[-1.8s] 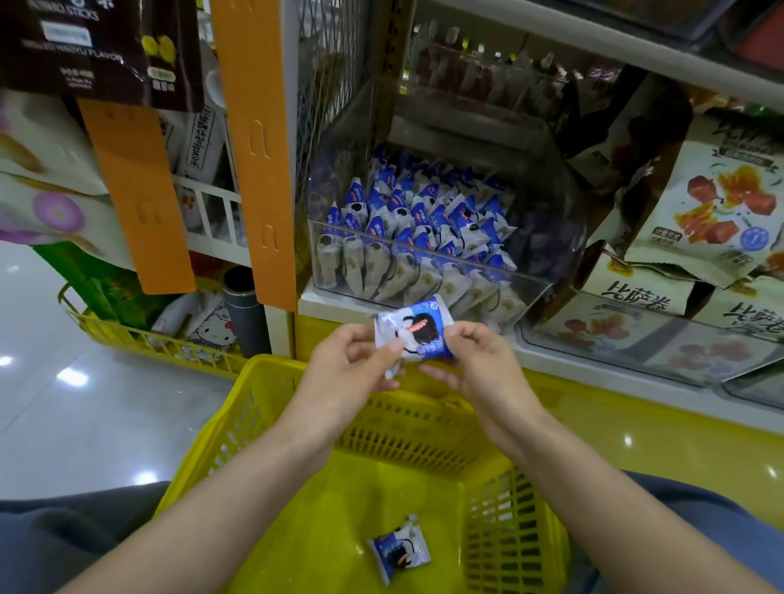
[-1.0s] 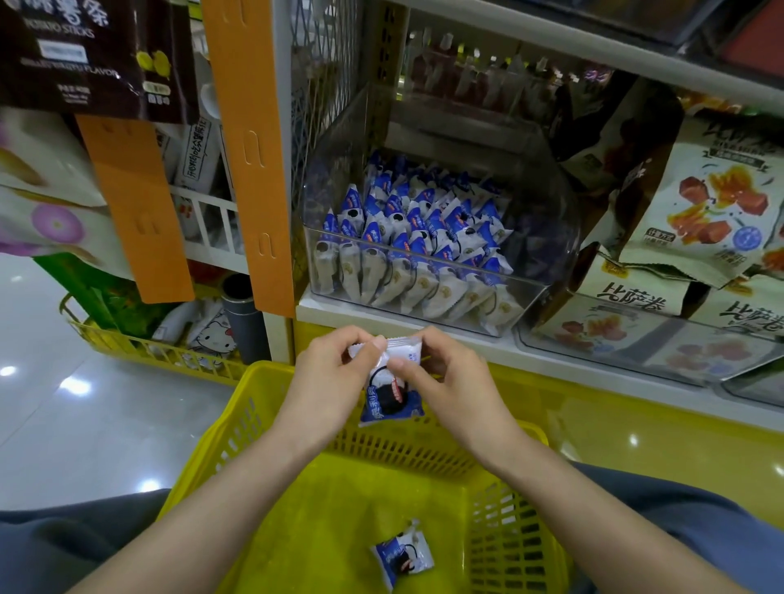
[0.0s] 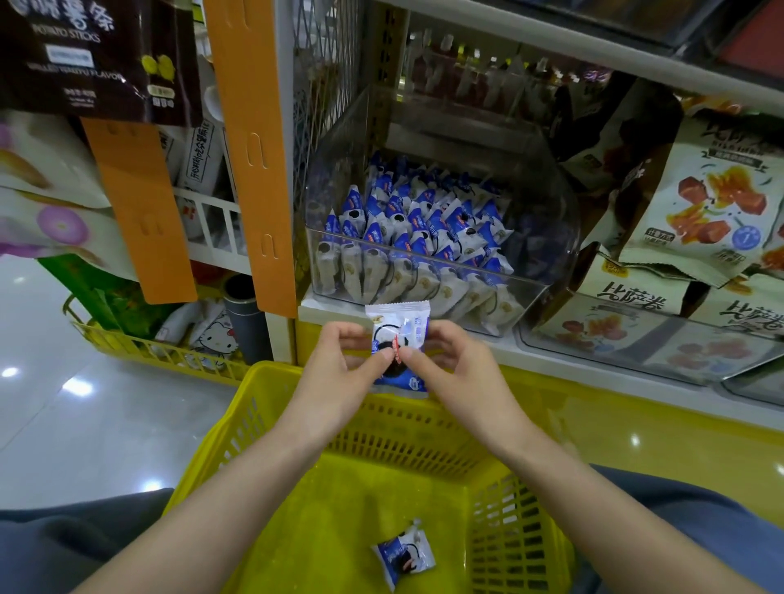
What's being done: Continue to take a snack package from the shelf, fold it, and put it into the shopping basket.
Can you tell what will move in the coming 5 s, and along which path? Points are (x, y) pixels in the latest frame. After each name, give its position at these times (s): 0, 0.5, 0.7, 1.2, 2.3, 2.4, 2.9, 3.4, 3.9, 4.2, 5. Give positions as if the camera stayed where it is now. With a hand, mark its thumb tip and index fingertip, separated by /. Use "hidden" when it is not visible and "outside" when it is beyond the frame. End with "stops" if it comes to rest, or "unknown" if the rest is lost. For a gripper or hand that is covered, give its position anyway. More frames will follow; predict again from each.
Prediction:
blue and white cookie packet: (398, 347) (389, 338) (392, 343) (403, 324) (399, 354) (404, 352) (401, 344) (380, 343) (393, 325) (405, 339) (376, 161)
left hand: (390, 342)/(371, 325) (393, 331)/(380, 307) (395, 335)/(379, 295) (400, 337)/(389, 312) (385, 341)/(391, 339) (389, 354)/(397, 331) (381, 329)/(409, 340) (358, 311)/(384, 327) (391, 338)/(392, 323) (393, 340)/(405, 314) (366, 240)/(364, 251)
right hand: (395, 347)/(398, 330) (378, 369)/(395, 324) (383, 382)/(401, 323) (405, 345)/(396, 325) (398, 346)/(395, 336) (405, 339)/(398, 334) (382, 355)/(418, 322) (387, 364)/(389, 348) (401, 362)/(399, 337) (406, 347)/(405, 326) (377, 147)/(380, 164)

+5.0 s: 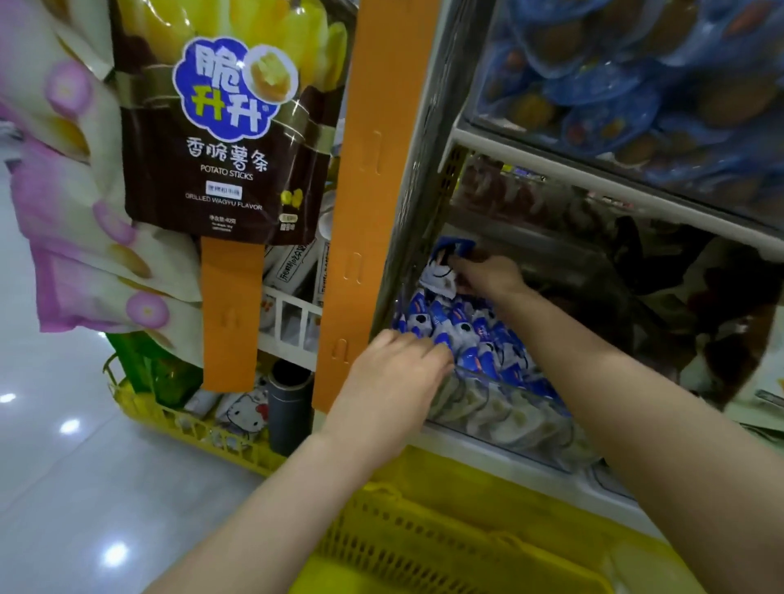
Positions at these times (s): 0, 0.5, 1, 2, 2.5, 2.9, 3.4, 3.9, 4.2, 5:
blue and white cookie packet: (445, 267) (427, 277) (427, 278) hidden hidden hidden hidden hidden hidden hidden
blue and white cookie packet: hidden hidden hidden (492, 443) (472, 517) (473, 549) (479, 481) (494, 567) (480, 513) (487, 493)
left hand: (448, 361)/(442, 369) (442, 371)/(443, 373) (444, 370)/(445, 370) (487, 416)/(488, 408) (485, 522)/(487, 480) (470, 478)/(468, 504) (447, 472)/(449, 471) (477, 507)/(489, 528) (460, 465)/(469, 485) (488, 517)/(483, 465)
right hand: (449, 256)/(450, 271) (418, 277)/(431, 292) (439, 283)/(446, 275) (512, 411)/(533, 410) (494, 499)/(481, 480) (488, 507)/(501, 523) (503, 509)/(500, 478) (479, 518)/(480, 516) (470, 520)/(476, 493) (494, 496)/(479, 463)

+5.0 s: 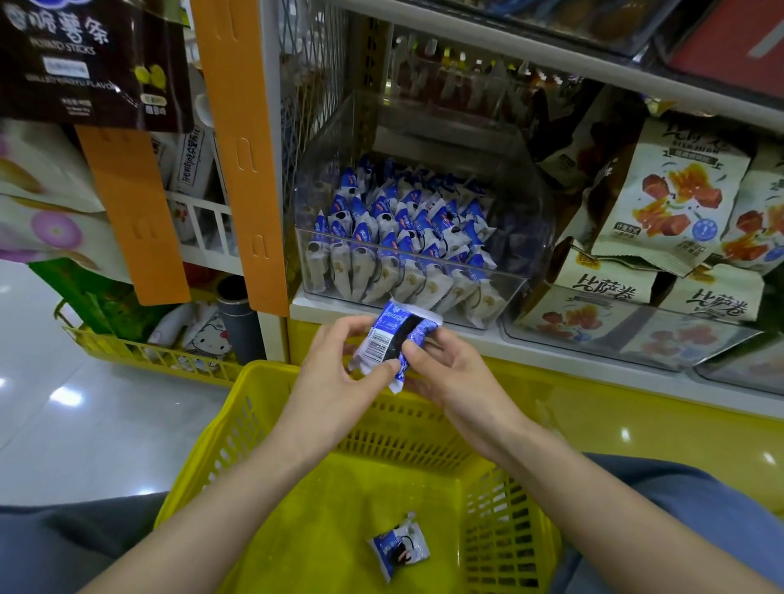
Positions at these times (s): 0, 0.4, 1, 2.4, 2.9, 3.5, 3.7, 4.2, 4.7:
blue and white cookie packet: (394, 343) (398, 356) (381, 367) (371, 363) (387, 323) (384, 152) (370, 170) (364, 177) hidden
left hand: (397, 361)/(387, 319) (402, 355)/(394, 338) (360, 341)/(371, 347) (347, 322)/(365, 332) (363, 279)/(376, 290) (366, 229)/(364, 242) (364, 234)/(358, 251) (365, 226)/(366, 236) (363, 233)/(359, 254)
right hand: (399, 344)/(391, 324) (395, 351)/(395, 334) (372, 375)/(377, 344) (373, 359)/(373, 340) (394, 335)/(388, 322) (385, 147)/(391, 166) (372, 170)/(384, 189) (359, 185)/(383, 193) (377, 161)/(380, 169)

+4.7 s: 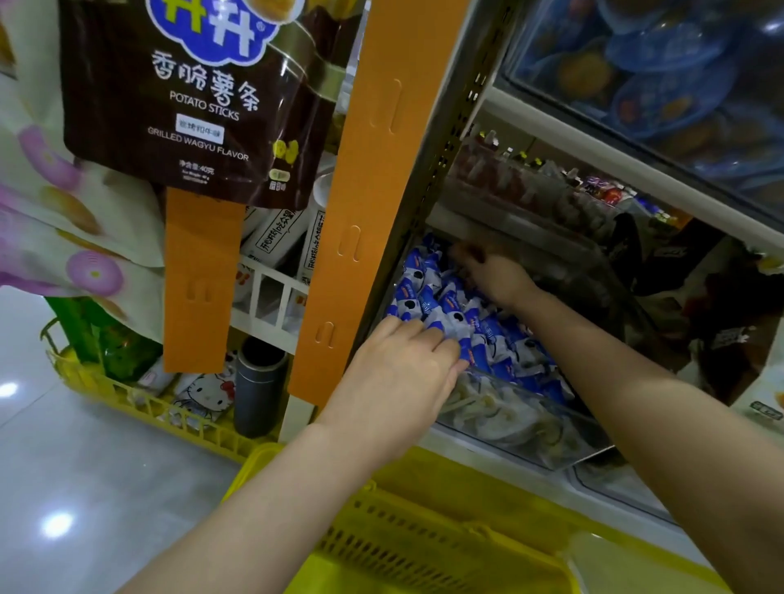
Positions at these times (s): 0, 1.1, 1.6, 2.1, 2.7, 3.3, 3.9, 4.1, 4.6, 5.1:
blue and white cookie packet: hidden (513, 395) (468, 549) (491, 470) (468, 559) (467, 505) (439, 491) (455, 495) (498, 502) (494, 498)
left hand: (464, 355)/(445, 369) (490, 393)/(463, 355) (461, 474)/(466, 506) (471, 490)/(469, 479) (466, 489)/(470, 507) (429, 443)/(446, 458) (434, 467)/(441, 438) (457, 470)/(471, 445) (493, 520)/(507, 467) (498, 521)/(502, 486)
right hand: (453, 250)/(450, 257) (539, 347)/(546, 350) (465, 490)/(475, 504) (528, 454)/(531, 467) (478, 495)/(482, 514) (460, 520)/(469, 489) (455, 520)/(466, 461) (474, 495)/(461, 472) (509, 469)/(480, 470) (496, 486)/(475, 461)

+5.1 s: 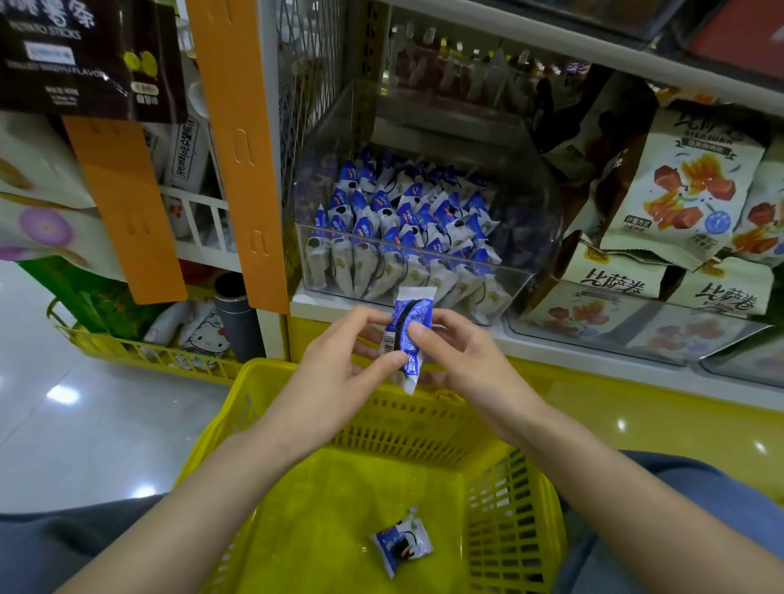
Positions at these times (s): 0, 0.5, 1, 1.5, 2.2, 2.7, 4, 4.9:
blue and white cookie packet: (407, 337) (397, 353) (389, 363) (394, 357) (388, 351) (386, 318) (395, 172) hidden
left hand: (408, 351)/(407, 323) (391, 346)/(394, 340) (373, 331)/(374, 350) (382, 345)/(387, 338) (358, 324)/(386, 340) (377, 310)/(383, 307) (366, 232)/(365, 248) (363, 228)/(366, 248)
right hand: (407, 327)/(396, 317) (395, 353)/(389, 322) (383, 356)/(375, 329) (382, 354)/(375, 333) (375, 360)/(388, 321) (402, 339)/(401, 327) (388, 180)/(408, 184) (404, 137)/(404, 142)

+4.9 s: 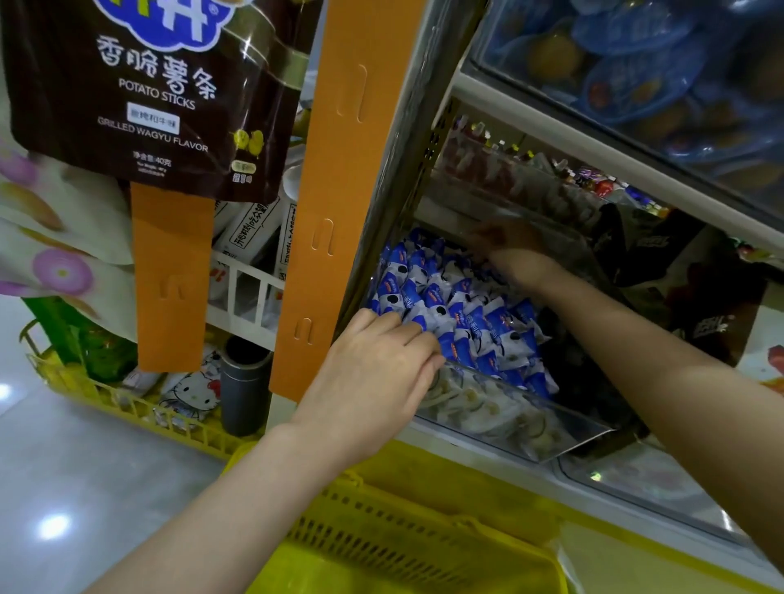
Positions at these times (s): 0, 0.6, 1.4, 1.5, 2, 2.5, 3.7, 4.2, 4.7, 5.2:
blue and white cookie packet: hidden hidden (498, 238) (496, 275) (444, 515) (429, 542) (442, 540) (440, 559) (475, 485) (444, 482)
left hand: (440, 348)/(429, 362) (439, 351)/(429, 364) (442, 351)/(441, 336) (434, 352)/(435, 334) (446, 483)/(462, 468) (435, 467)/(435, 498) (440, 474)/(444, 506) (449, 476)/(453, 504) (424, 461)/(420, 485) (436, 444)/(465, 471)
right hand: (469, 234)/(465, 237) (455, 284)/(472, 288) (510, 226)/(519, 216) (506, 268)/(518, 249) (461, 467)/(447, 475) (447, 492)/(445, 514) (445, 489)/(442, 483) (452, 503)/(455, 510) (509, 466)/(514, 464) (462, 521)/(457, 510)

